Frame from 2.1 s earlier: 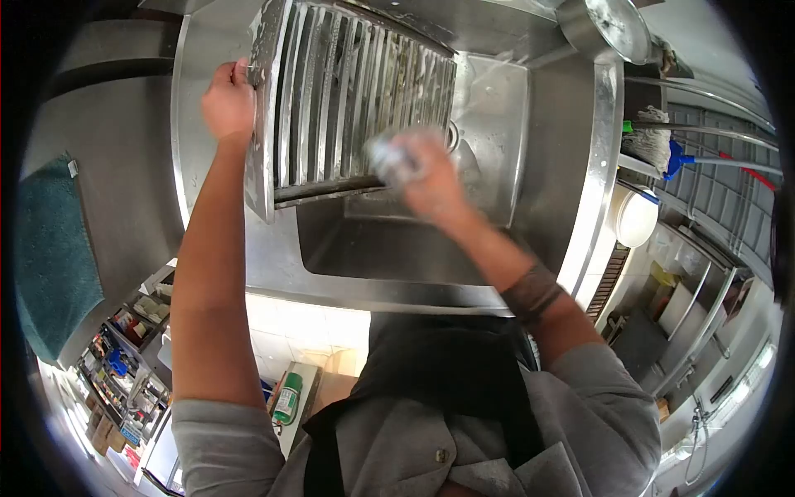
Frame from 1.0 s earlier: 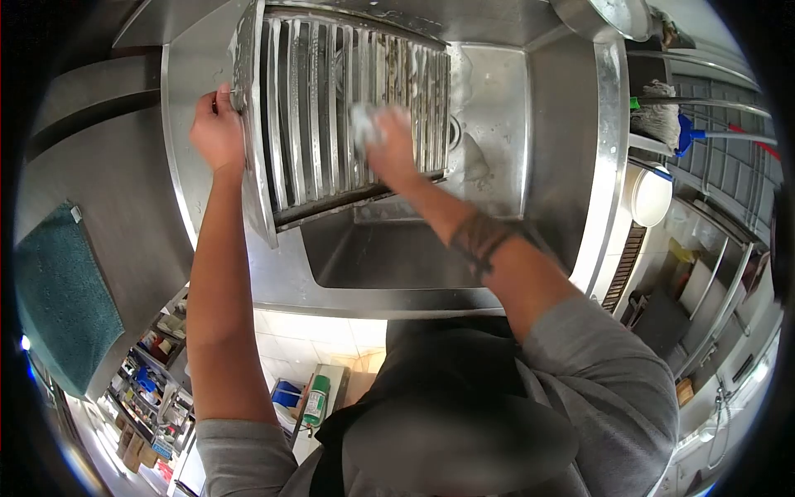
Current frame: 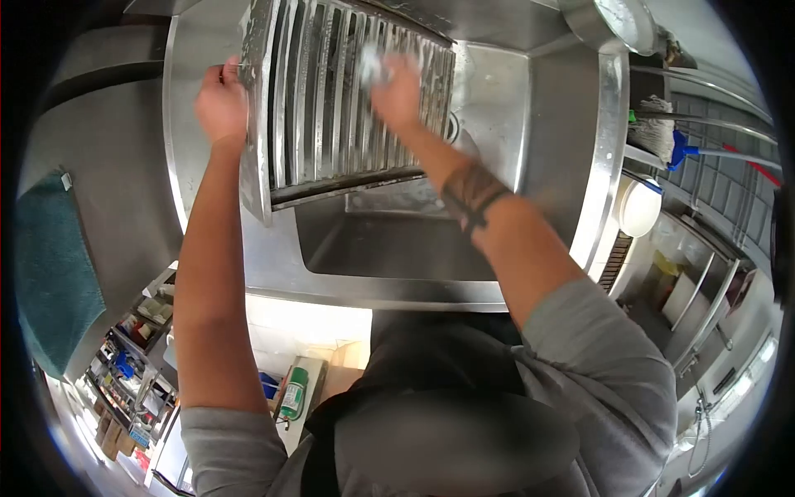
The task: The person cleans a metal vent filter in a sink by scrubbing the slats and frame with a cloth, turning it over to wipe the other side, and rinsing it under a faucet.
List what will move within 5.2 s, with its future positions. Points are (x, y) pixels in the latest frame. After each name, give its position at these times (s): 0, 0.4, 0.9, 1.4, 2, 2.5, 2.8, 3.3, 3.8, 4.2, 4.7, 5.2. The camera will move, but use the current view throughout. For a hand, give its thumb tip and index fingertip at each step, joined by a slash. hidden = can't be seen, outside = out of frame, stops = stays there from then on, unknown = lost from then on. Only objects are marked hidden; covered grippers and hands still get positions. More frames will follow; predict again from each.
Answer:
soapy white cloth: (373, 66) (377, 31) (362, 186) (362, 74) (365, 89) (361, 51) (359, 78) (355, 122) (344, 155) (342, 124) (344, 139) (343, 150)
right hand: (374, 77)/(377, 61) (377, 47)/(382, 33) (364, 185)/(359, 172) (363, 89)/(373, 75) (365, 99)/(365, 81) (352, 60)/(369, 62) (346, 85)/(363, 83) (350, 121)/(361, 115) (341, 157)/(334, 142) (338, 128)/(334, 107) (337, 141)/(331, 119) (334, 146)/(331, 127)

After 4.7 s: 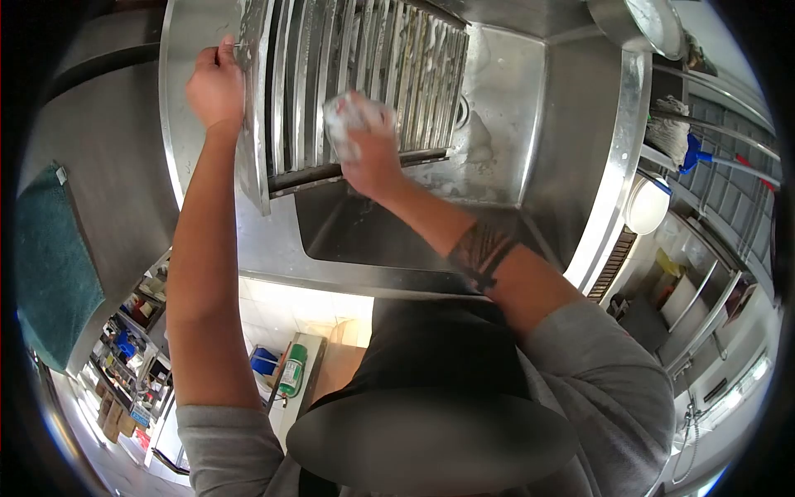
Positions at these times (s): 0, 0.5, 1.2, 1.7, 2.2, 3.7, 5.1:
soapy white cloth: (348, 123) (346, 134) (345, 28) (347, 22) (349, 32) (329, 155) hidden
right hand: (340, 125)/(334, 101) (337, 130)/(334, 110) (338, 55)/(339, 36) (340, 43)/(340, 27) (334, 63)/(331, 50) (324, 167)/(305, 160) unknown

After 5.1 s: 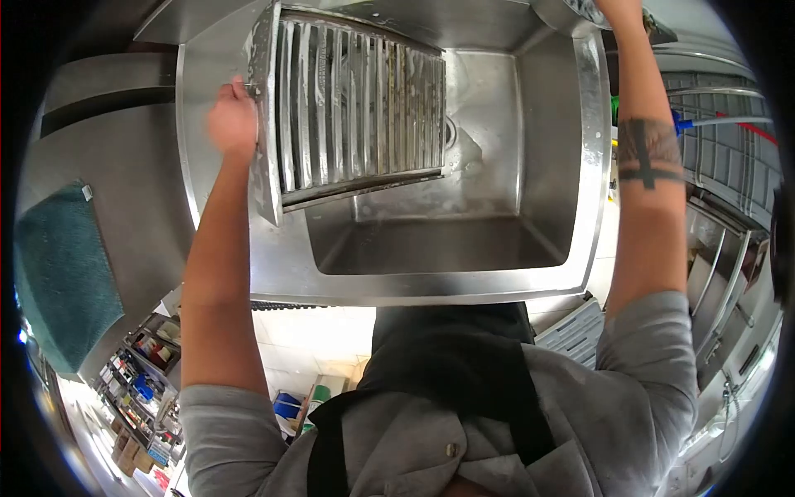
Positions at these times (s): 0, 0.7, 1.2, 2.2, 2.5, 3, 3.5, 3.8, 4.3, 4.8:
slatted metal vent filter: (348, 109) (335, 126) (336, 123) (333, 126) (329, 126) (328, 126) (331, 127) (334, 124) stops
soapy white cloth: hidden (303, 23) (313, 22) (365, 29) (371, 32) (337, 27) (301, 20) (425, 53) (395, 38) (434, 121)
left hand: (239, 77)/(238, 93) (243, 107)/(244, 121) stops
right hand: outside (303, 31)/(306, 16) (321, 31)/(323, 15) (358, 36)/(358, 29) (363, 35)/(366, 33) (334, 33)/(338, 21) (292, 31)/(298, 18) (410, 45)/(413, 42) (382, 36)/(382, 35) (427, 121)/(437, 118)

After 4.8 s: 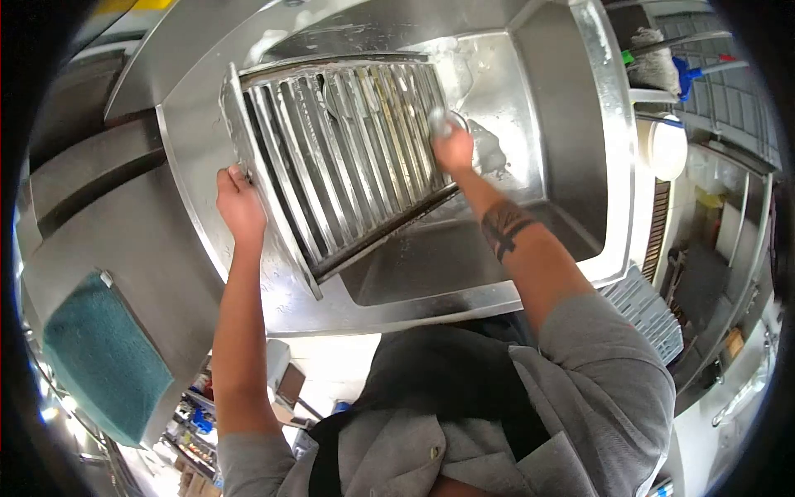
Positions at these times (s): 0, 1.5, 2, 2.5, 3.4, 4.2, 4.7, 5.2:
soapy white cloth: (441, 123) (328, 68) (387, 218) (383, 238) (442, 193) (404, 169) (363, 71) (391, 153)
left hand: (234, 166)/(239, 178) (262, 143)/(233, 113) (259, 137)/(233, 113) (258, 134)/(234, 111) (256, 127)/(235, 106) (254, 130)/(230, 108) (252, 125)/(230, 104) (247, 121)/(230, 101)
right hand: (434, 126)/(444, 119) (331, 101)/(327, 84) (377, 231)/(373, 214) (380, 243)/(365, 235) (439, 199)/(441, 189) (408, 187)/(407, 169) (366, 100)/(360, 81) (402, 172)/(381, 158)

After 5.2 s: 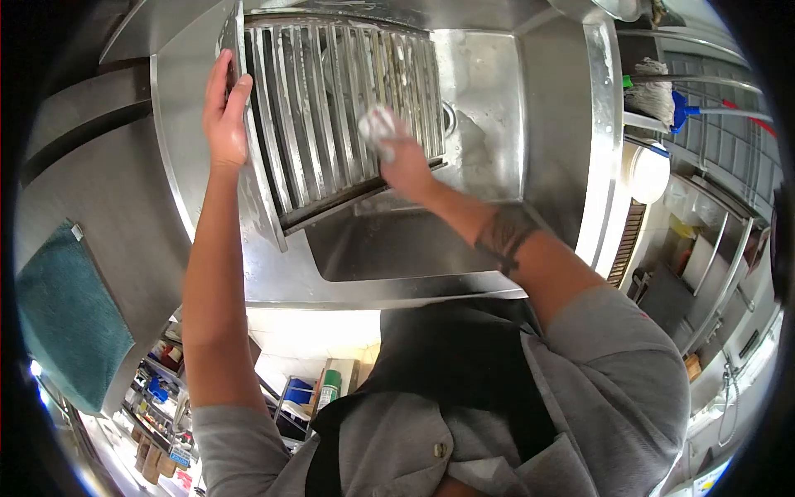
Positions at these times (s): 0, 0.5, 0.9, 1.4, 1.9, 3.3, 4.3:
soapy white cloth: (379, 129) (384, 165) (380, 123) (382, 133) (380, 129) (367, 33) (361, 35)
right hand: (387, 149)/(368, 133) (394, 175)/(367, 148) (386, 145)/(366, 124) (382, 147)/(369, 119) (381, 149)/(367, 120) (367, 50)/(363, 31) (360, 51)/(365, 36)

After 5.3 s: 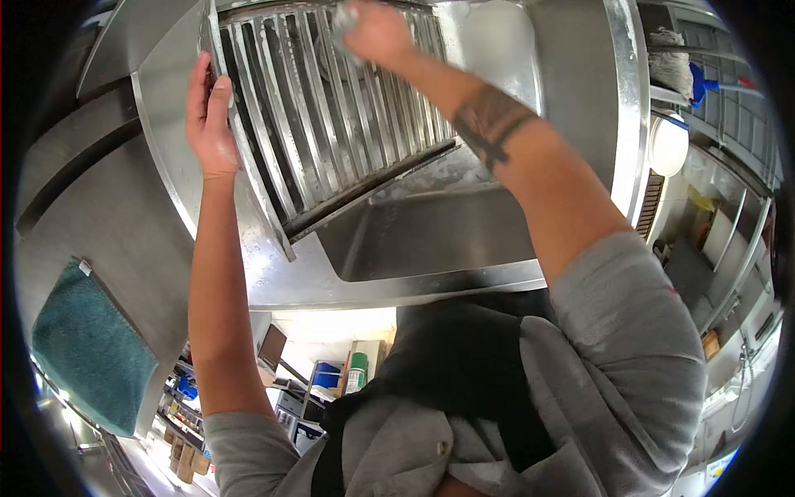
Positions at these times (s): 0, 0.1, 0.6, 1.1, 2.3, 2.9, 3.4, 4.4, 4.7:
slatted metal vent filter: (327, 111) (328, 110) (331, 107) (334, 107) (320, 112) (305, 129) (281, 132) (279, 119) (279, 120)
soapy white cloth: (344, 21) (344, 20) (342, 28) (344, 33) (422, 115) (294, 149) (227, 178) (223, 165) outside
left hand: (222, 80)/(209, 57) (222, 80)/(208, 56) (220, 79)/(208, 55) (218, 79)/(207, 53) (205, 114)/(200, 105) (192, 131)/(193, 116) (196, 133)/(213, 120) (207, 143)/(217, 128) (204, 148)/(215, 138)
right hand: (351, 51)/(351, 38) (355, 45)/(354, 32) (343, 51)/(345, 33) (350, 58)/(348, 39) (425, 112)/(414, 80) (210, 42)/(212, 22) (240, 196)/(214, 177) (246, 194)/(224, 189) (187, 35)/(198, 19)

